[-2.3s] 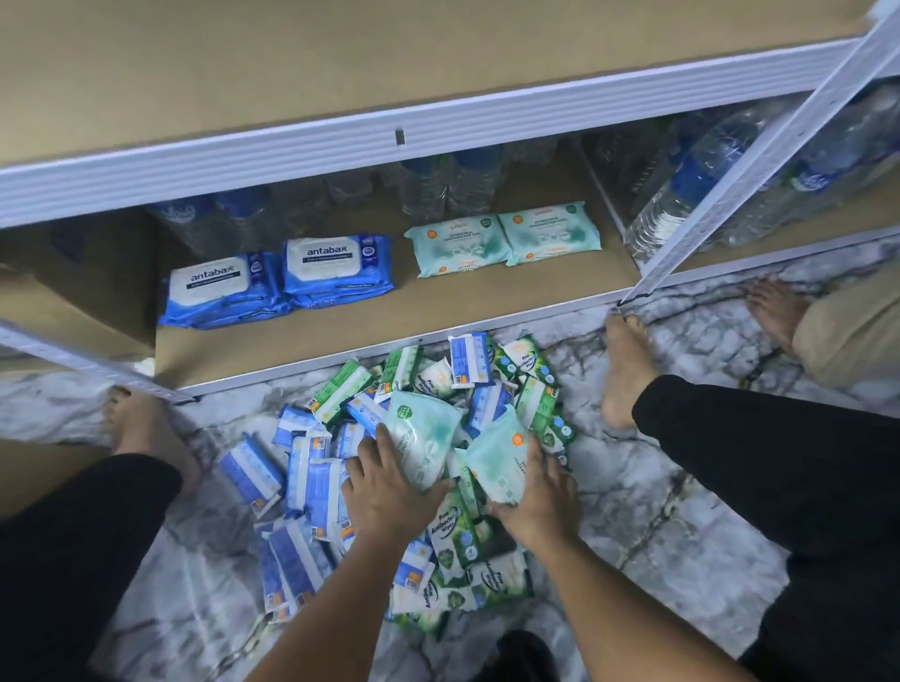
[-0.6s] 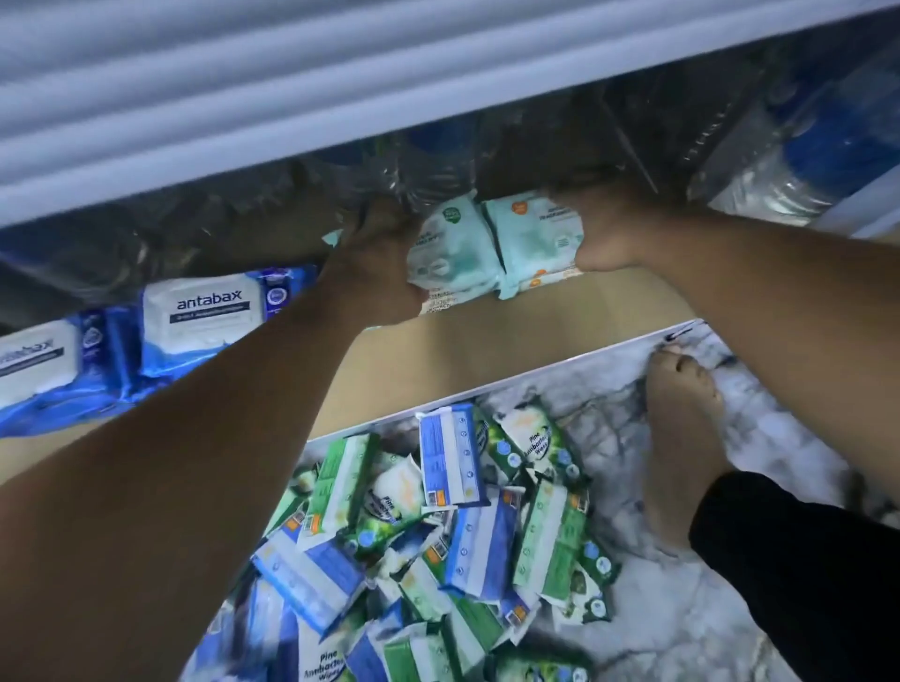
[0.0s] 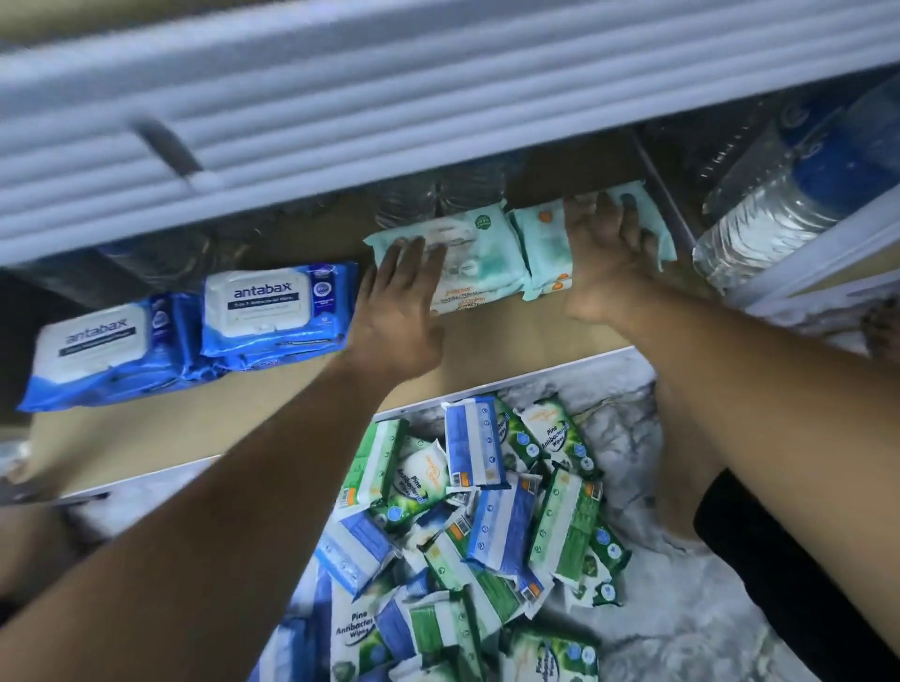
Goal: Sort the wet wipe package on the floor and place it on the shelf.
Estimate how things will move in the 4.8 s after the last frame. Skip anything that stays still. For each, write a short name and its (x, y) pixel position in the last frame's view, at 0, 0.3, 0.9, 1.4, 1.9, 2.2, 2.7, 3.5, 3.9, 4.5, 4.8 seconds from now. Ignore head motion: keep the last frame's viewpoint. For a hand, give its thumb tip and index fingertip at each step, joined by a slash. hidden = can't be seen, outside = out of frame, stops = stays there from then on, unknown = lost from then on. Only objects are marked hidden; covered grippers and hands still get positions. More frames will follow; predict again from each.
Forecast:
small blue wipes pack: hidden hidden hidden hidden hidden outside (377, 669) outside outside outside outside
small blue wipes pack: hidden outside outside outside (436, 680) (438, 666) (487, 621) (451, 666) (453, 665) (499, 647) (497, 642)
small blue wipes pack: hidden hidden outside (326, 624) (390, 596) (405, 582) stops
left hand: (440, 330)/(435, 246) (259, 522)/(236, 470) outside/(148, 626) (343, 631)/(278, 583) (364, 619)/(322, 568) outside/(301, 666) (437, 635)/(356, 646) outside outside outside outside
right hand: (574, 301)/(576, 194) (467, 425)/(483, 329) outside/(461, 587) (423, 626)/(539, 628) (481, 602)/(586, 610) outside (540, 636)/(560, 674) outside/(448, 651) outside/(457, 624) outside/(513, 619) outside/(512, 611)

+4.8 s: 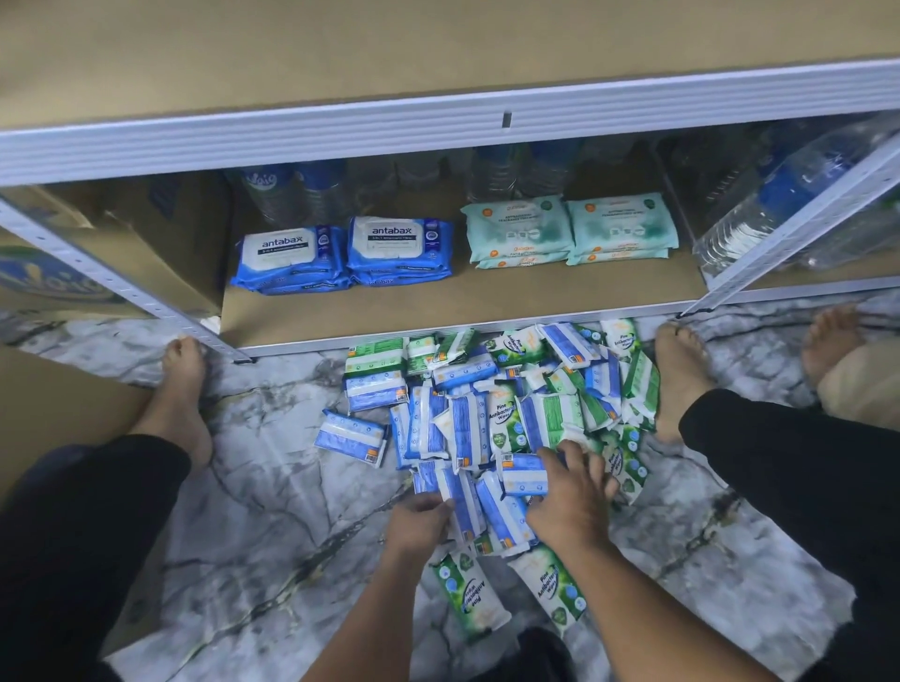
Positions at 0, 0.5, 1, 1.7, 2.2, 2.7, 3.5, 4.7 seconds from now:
small blue wipes pack: (435, 485) (435, 480) (425, 476) (401, 458) (375, 471) (397, 464) (328, 403) (295, 308)
small blue wipes pack: (525, 474) (524, 474) (524, 473) (517, 469) (501, 478) (500, 457) (436, 399) (360, 302)
left hand: (453, 505)/(450, 518) (430, 484)/(427, 498) (452, 488)/(412, 476) (408, 493)/(387, 441) (379, 464)/(333, 435) (399, 469)/(366, 438) (315, 407)/(277, 402) (269, 298)/(267, 311)
right hand: (534, 500)/(539, 447) (537, 501)/(539, 449) (537, 498)/(541, 452) (521, 455)/(509, 462) (509, 473)/(527, 429) (504, 454)/(526, 402) (457, 402)/(483, 369) (379, 297)/(397, 283)

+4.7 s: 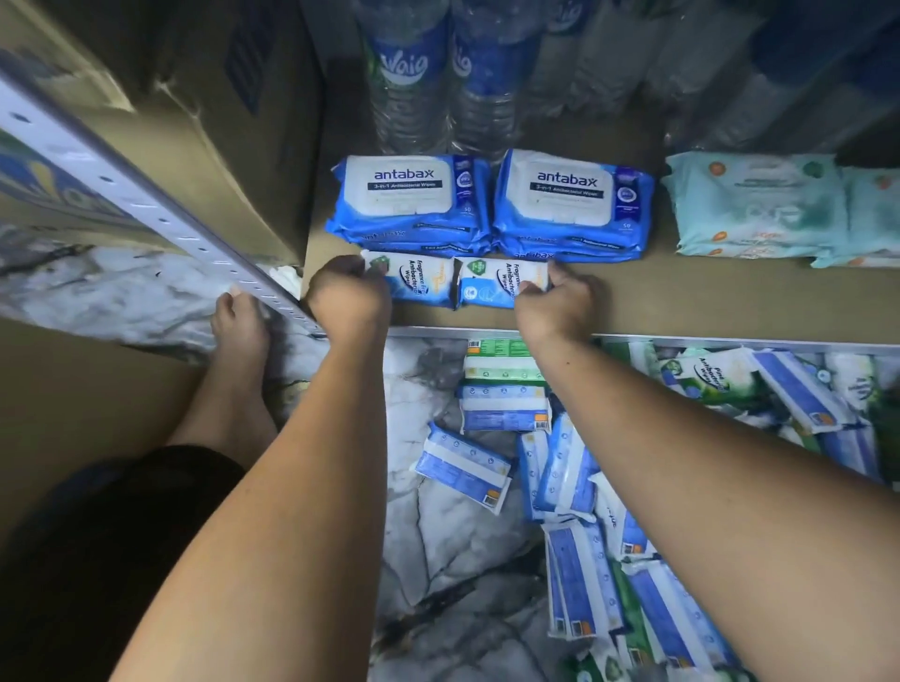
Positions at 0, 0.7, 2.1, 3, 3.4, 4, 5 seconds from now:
small blue wipes pack: (585, 577) (585, 577) (584, 573) (643, 607) (658, 625) (681, 588) (529, 329)
small blue wipes pack: (678, 619) (678, 619) (684, 607) (866, 659) (878, 660) (892, 660) (678, 354)
left hand: (376, 259)/(371, 277) (547, 519)/(529, 508) (644, 630)/(585, 593) outside/(675, 623) (682, 664)/(627, 598) (703, 674)/(677, 589) (478, 300)/(477, 313)
right hand: (528, 278)/(553, 259) (755, 595)/(745, 566) (675, 646)/(713, 572) (864, 647)/(838, 599) outside/(862, 552) outside (720, 355)/(734, 338)

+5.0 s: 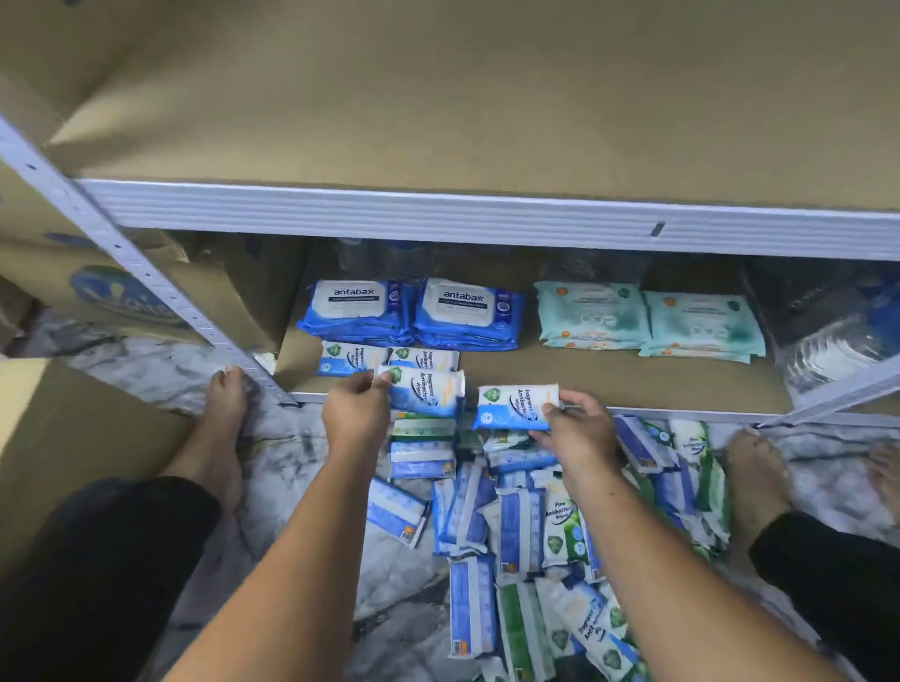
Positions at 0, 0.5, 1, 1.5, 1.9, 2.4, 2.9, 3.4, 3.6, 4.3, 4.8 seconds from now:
small blue wipes pack: (420, 389) (421, 358) stops
small blue wipes pack: (517, 406) (490, 365) stops
small blue wipes pack: (472, 605) (472, 605) (472, 605) (472, 605) (479, 600) (474, 602) (477, 524) (469, 533) (470, 544) (454, 548) (437, 515)
small blue wipes pack: (520, 530) (520, 530) (520, 530) (520, 530) (523, 520) (525, 520) (593, 512) (593, 547) (595, 557) (602, 555) (598, 542)
left hand: (383, 369)/(385, 378) (390, 342)/(391, 358) (392, 430)/(393, 436) (448, 601)/(447, 604) (476, 598)/(476, 600) (473, 608)/(476, 613) (487, 521)/(485, 515) (504, 571)/(451, 500) (502, 593)/(450, 507) (434, 597)/(435, 521) (418, 503)/(428, 499)
right hand: (546, 408)/(555, 396) (516, 365)/(520, 358) (552, 421)/(560, 409) (521, 540)/(558, 517) (505, 530)/(549, 514) (511, 531)/(548, 509) (598, 509)/(601, 516) (595, 541)/(609, 498) (593, 553)/(619, 518) (606, 544)/(625, 510) (607, 520)/(630, 502)

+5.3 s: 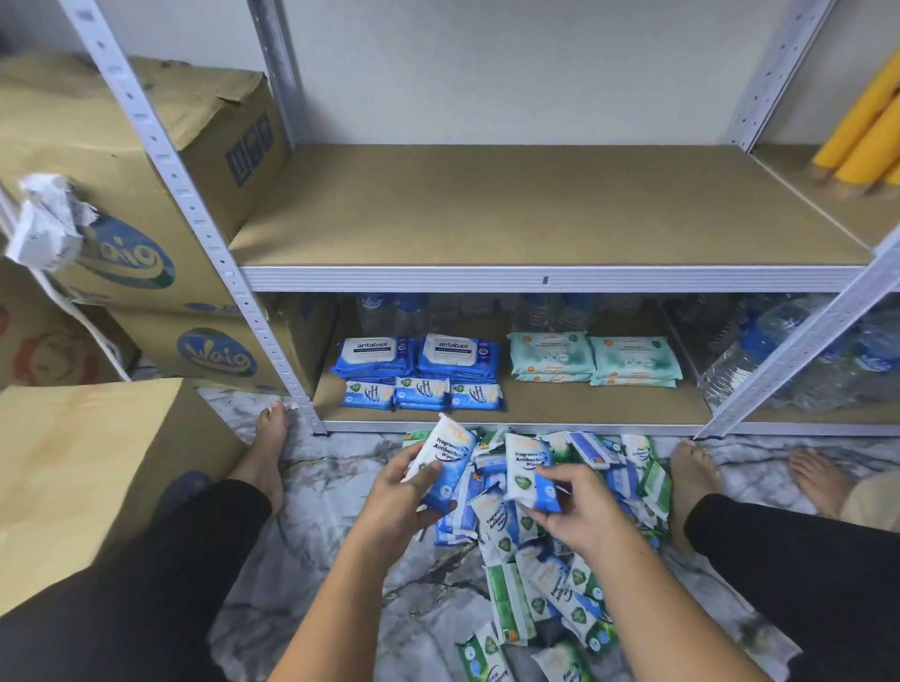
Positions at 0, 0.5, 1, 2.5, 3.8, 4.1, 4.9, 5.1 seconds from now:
small blue wipes pack: (440, 460) (419, 471) (394, 417) (370, 389) stops
small blue wipes pack: (532, 471) (502, 472) (472, 420) (474, 391) stops
small blue wipes pack: (399, 504) (399, 504) (399, 504) (400, 495) (448, 512) (454, 504) (390, 488) (360, 474)
small blue wipes pack: (462, 511) (462, 511) (462, 511) (475, 497) (522, 509) (525, 506) (471, 502) (437, 491)
left hand: (442, 468)/(435, 449) (400, 484)/(394, 466) (370, 415)/(371, 399) (406, 485)/(383, 513) (471, 521)/(438, 487) (446, 525)/(447, 481) (391, 489)/(388, 451) (367, 469)/(357, 438)
right hand: (535, 482)/(534, 476) (501, 476)/(529, 454) (471, 423)/(496, 417) (449, 500)/(487, 466) (516, 501)/(541, 455) (522, 498)/(539, 465) (468, 490)/(482, 462) (433, 481)/(447, 454)

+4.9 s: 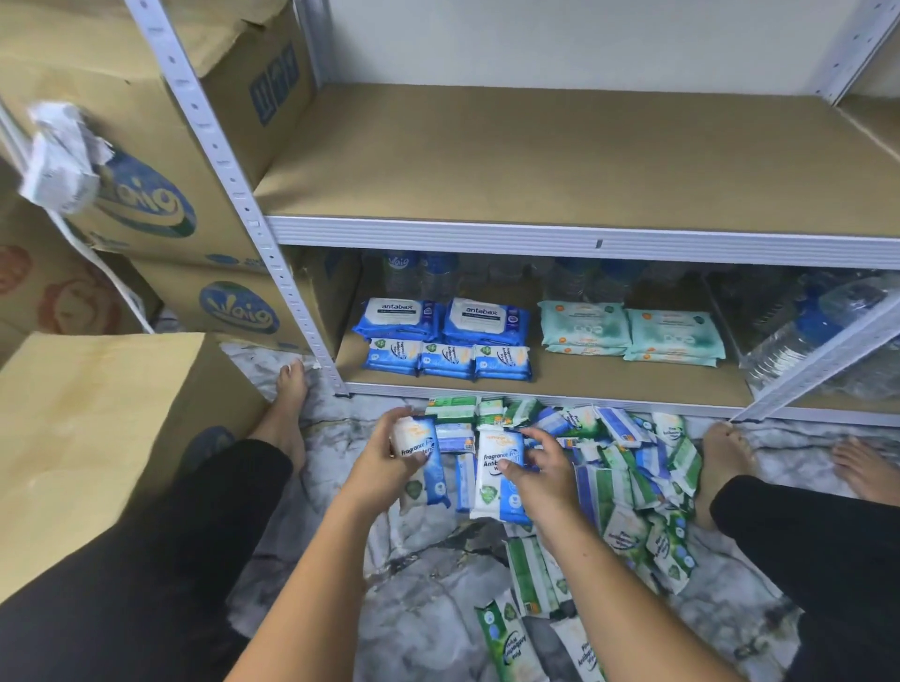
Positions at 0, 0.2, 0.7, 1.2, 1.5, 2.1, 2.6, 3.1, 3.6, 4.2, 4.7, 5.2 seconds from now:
small blue wipes pack: (420, 458) (387, 439) (348, 413) (363, 416) stops
small blue wipes pack: (501, 475) (461, 457) (382, 409) (424, 425) (401, 422) stops
small blue wipes pack: (454, 437) (454, 437) (454, 437) (454, 437) (454, 437) (454, 437) (454, 437) (494, 450) (484, 440) (464, 441) (463, 467) (452, 450)
small blue wipes pack: hidden hidden hidden hidden hidden hidden hidden (588, 472) (586, 461) (564, 454) (561, 473) (559, 455)
left hand: (420, 458)/(418, 420) (394, 436)/(384, 404) (353, 415)/(346, 392) (362, 416)/(359, 392) (363, 416)/(355, 399) (392, 423)/(392, 416) (465, 476)/(470, 455) (483, 463)/(485, 427) (488, 456)/(475, 422) (464, 420)/(456, 420) (467, 494)/(466, 444) (460, 453)/(445, 405)
right hand: (500, 464)/(516, 437) (461, 451)/(478, 425) (387, 411)/(391, 386) (429, 422)/(438, 402) (410, 417)/(421, 399) (462, 447)/(464, 433) (566, 489)/(575, 477) (573, 475)/(598, 468) (571, 467)/(591, 453) (580, 427)/(569, 428) (566, 509)/(556, 456) (569, 429)/(575, 405)

